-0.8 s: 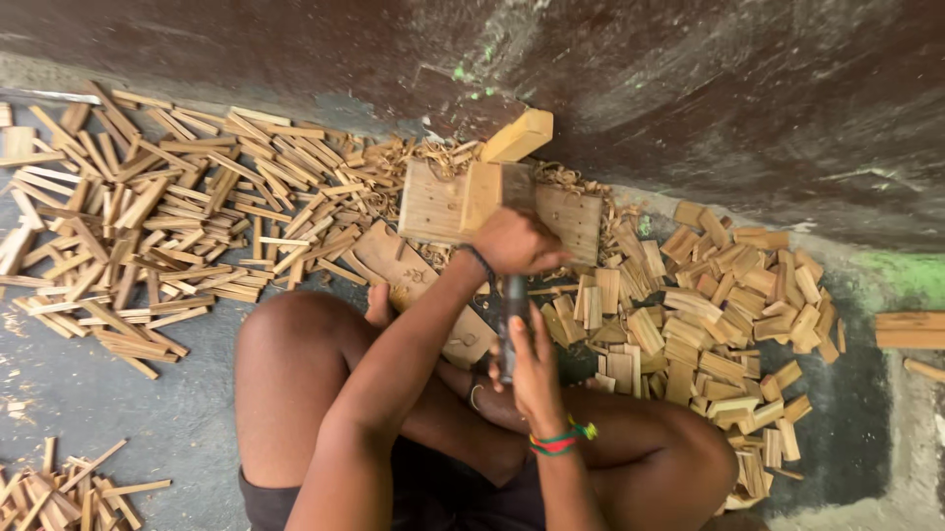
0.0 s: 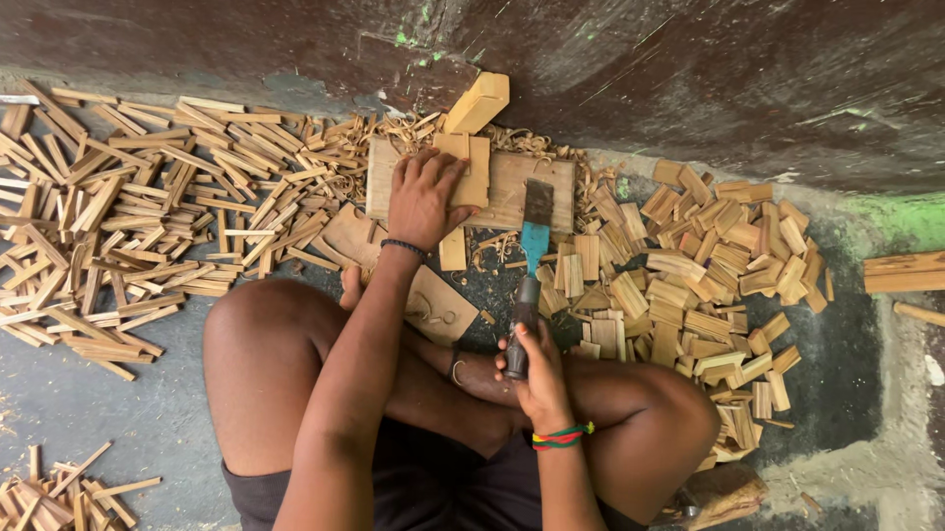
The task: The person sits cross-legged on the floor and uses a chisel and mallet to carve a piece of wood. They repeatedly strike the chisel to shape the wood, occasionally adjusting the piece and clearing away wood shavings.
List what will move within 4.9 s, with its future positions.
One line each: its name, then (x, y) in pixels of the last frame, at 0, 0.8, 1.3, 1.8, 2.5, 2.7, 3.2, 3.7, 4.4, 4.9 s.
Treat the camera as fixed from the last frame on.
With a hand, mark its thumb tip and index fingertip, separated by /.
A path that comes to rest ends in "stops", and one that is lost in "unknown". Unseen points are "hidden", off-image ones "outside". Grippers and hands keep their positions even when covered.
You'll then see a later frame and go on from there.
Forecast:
wide chisel with blue neck and dark handle: (530, 276) (535, 298) (510, 298) (504, 297) (496, 297) (493, 288) (486, 262) (514, 275) (518, 297) (513, 297)
left hand: (475, 212)/(464, 157) (549, 253)/(540, 196) (552, 283)/(529, 274) (545, 272)/(519, 271) (537, 268)/(522, 267) (532, 262)/(520, 261) (524, 238)/(518, 235) (560, 260)/(536, 253) (561, 290)/(552, 262) (559, 288)/(525, 274)
right hand: (524, 326)/(518, 319) (536, 353)/(547, 320) (534, 350)/(528, 317) (532, 348)/(525, 315) (508, 348)/(516, 315) (501, 342)/(509, 311) (490, 310)/(500, 283) (523, 333)/(530, 299) (535, 351)/(538, 316) (535, 349)/(533, 315)

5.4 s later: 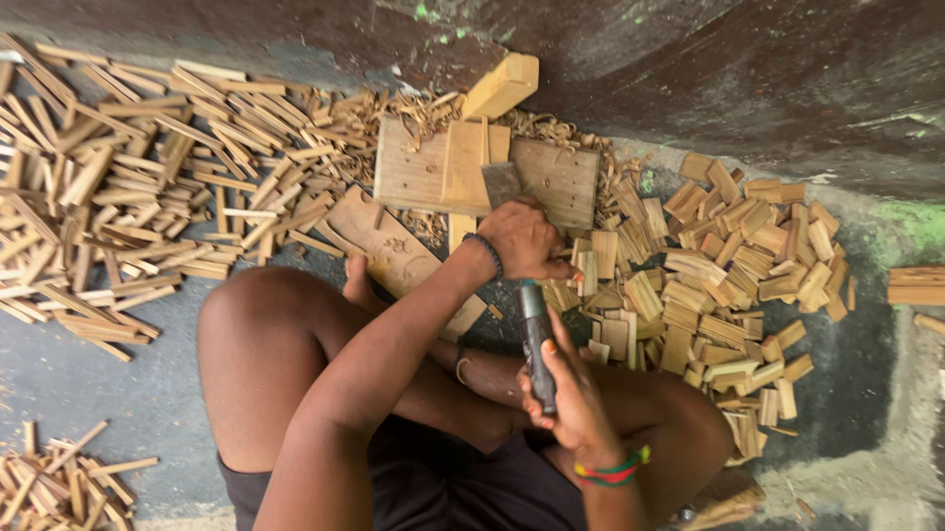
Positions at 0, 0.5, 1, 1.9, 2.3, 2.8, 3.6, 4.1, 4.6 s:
wide chisel with blue neck and dark handle: (527, 288) (514, 290) (529, 284) (499, 288) (509, 284) (499, 281) (504, 275) (496, 249) (493, 231)
left hand: (579, 281)/(537, 263) (561, 274)/(522, 261) (576, 261)/(544, 254) (550, 264)/(509, 255) (557, 258)/(519, 254) (547, 257)/(511, 250) (551, 252)/(520, 246) (543, 224)/(513, 214) (549, 198)/(529, 191)
right hand: (549, 344)/(548, 308) (533, 345)/(529, 310) (550, 338)/(547, 302) (506, 344)/(517, 309) (521, 341)/(530, 305) (511, 338)/(520, 305) (514, 330)/(523, 294) (501, 299)/(512, 267) (502, 277)/(509, 245)

